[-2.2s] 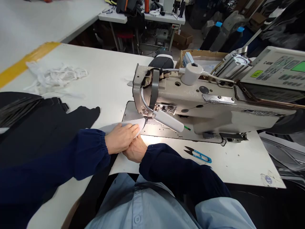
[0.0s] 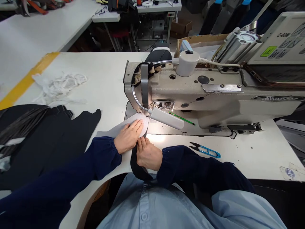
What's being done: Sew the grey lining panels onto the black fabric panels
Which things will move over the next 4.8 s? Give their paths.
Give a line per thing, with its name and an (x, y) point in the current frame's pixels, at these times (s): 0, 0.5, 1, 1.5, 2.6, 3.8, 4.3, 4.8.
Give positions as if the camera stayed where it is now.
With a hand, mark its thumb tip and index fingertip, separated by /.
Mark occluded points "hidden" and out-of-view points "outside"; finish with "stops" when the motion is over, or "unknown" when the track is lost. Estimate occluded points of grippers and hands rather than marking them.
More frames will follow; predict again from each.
wide grey and black panel: (122, 127) (120, 124) (126, 118) (131, 118) (131, 105) (131, 93) (130, 90) (124, 113)
black fabric strip: (136, 162) (141, 146) (143, 136) (146, 136) (146, 131) (143, 118) (138, 129) (133, 142)
blue thread snips: (206, 150) (206, 150) (206, 150) (206, 150) (206, 150) (206, 150) (202, 149) (170, 144)
left hand: (136, 134)/(143, 125) (137, 126)/(142, 119) (126, 130)/(134, 129) (133, 140)/(138, 138) (140, 129)/(144, 132) (140, 113)/(142, 113) (141, 113)/(145, 112) (126, 134)/(140, 132)
right hand: (137, 153)/(136, 143) (143, 165)/(140, 152) (141, 162)/(139, 148) (143, 157)/(140, 148) (138, 146)/(136, 139) (138, 135)/(136, 129) (195, 150)/(192, 141) (164, 147)/(166, 143)

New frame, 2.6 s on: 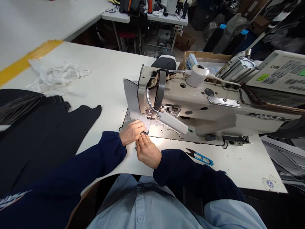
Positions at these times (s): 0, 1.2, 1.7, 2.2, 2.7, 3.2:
wide grey and black panel: (133, 105) (135, 94) (134, 91) (126, 112) (126, 116) (127, 116)
black fabric strip: (145, 133) (144, 119) (138, 130) (131, 142) (127, 147) (126, 148)
blue thread snips: (200, 157) (200, 157) (197, 155) (168, 148) (142, 145) (141, 145)
left hand: (139, 130)/(143, 133) (141, 114)/(143, 114) (142, 114)/(145, 114) (125, 134)/(138, 133) (120, 140)/(137, 139) (120, 139)/(137, 139)
right hand: (136, 147)/(134, 140) (137, 136)/(135, 130) (191, 156)/(189, 147) (162, 150)/(163, 147) (137, 147)/(139, 145) (136, 147)/(135, 146)

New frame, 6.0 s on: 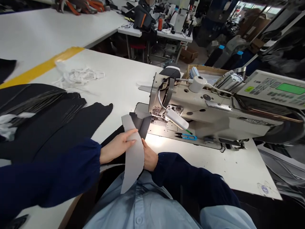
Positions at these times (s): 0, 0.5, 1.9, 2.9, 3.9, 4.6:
wide grey and black panel: (116, 135) (118, 151) (125, 148) (129, 125) (136, 112) (137, 106)
curved grey lining strip: (134, 154) (129, 153) (133, 152) (142, 137) (148, 121) (149, 124)
left hand: (138, 140)/(138, 130) (140, 133)/(141, 127) (147, 131)/(151, 124) (135, 141)/(145, 139) (137, 132)/(149, 129) (144, 128)/(145, 129)
right hand: (131, 158)/(127, 150) (132, 157)/(130, 151) (135, 156)/(131, 151) (136, 157)/(137, 161) (146, 138)/(144, 140) (142, 139)/(140, 136)

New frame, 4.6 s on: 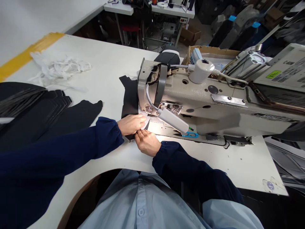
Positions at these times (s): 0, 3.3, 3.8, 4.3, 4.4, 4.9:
black fabric strip: hidden (92, 158) (100, 153) (107, 162) (105, 161) (103, 160)
wide grey and black panel: hidden outside hidden (73, 135) (115, 134) (115, 126)
left hand: (139, 126)/(140, 127) outside unknown
right hand: (137, 139)/(136, 134) (104, 150)/(97, 144) (112, 141)/(103, 139) (123, 144)/(123, 142) (124, 145)/(124, 143) (122, 143)/(117, 139)

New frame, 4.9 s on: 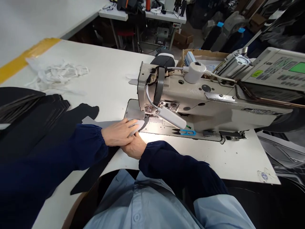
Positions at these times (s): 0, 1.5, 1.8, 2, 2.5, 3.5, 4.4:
black fabric strip: (104, 162) (104, 167) (106, 161) (107, 163) (132, 156) (136, 150) (143, 137)
wide grey and black panel: (115, 127) (120, 124) (120, 123) (120, 123) (123, 123) (126, 117) (134, 115)
left hand: (132, 135)/(135, 135) (140, 127)/(142, 127) (131, 132)/(137, 132) (129, 132)/(140, 130) (130, 131)/(141, 125) (128, 124)/(138, 122) (133, 137)/(140, 136)
right hand: (122, 144)/(117, 141) (125, 143)/(124, 141) (121, 145)/(117, 140) (122, 147)/(120, 141) (135, 148)/(132, 140) (141, 150)/(139, 135) (138, 156)/(134, 148)

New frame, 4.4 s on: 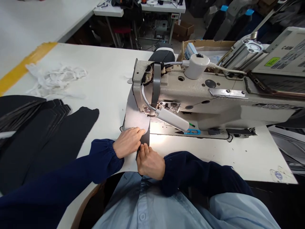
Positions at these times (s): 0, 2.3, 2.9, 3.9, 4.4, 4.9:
black fabric strip: (145, 138) (144, 115) (135, 130) (134, 132) hidden hidden
wide grey and black panel: (134, 116) (132, 93) (119, 156) (122, 156) (118, 125) (115, 153)
curved grey lining strip: hidden hidden hidden (84, 165) (122, 161) (124, 158)
left hand: (134, 139)/(142, 137) (132, 109)/(137, 102) (130, 134)/(124, 140) (79, 131)/(92, 115) (131, 133)/(136, 132) (133, 130)/(140, 125)
right hand: (140, 158)/(137, 150) (141, 130)/(137, 123) (131, 148)/(125, 147) (131, 153)/(123, 150) (132, 153)/(129, 151) (131, 154)/(129, 152)

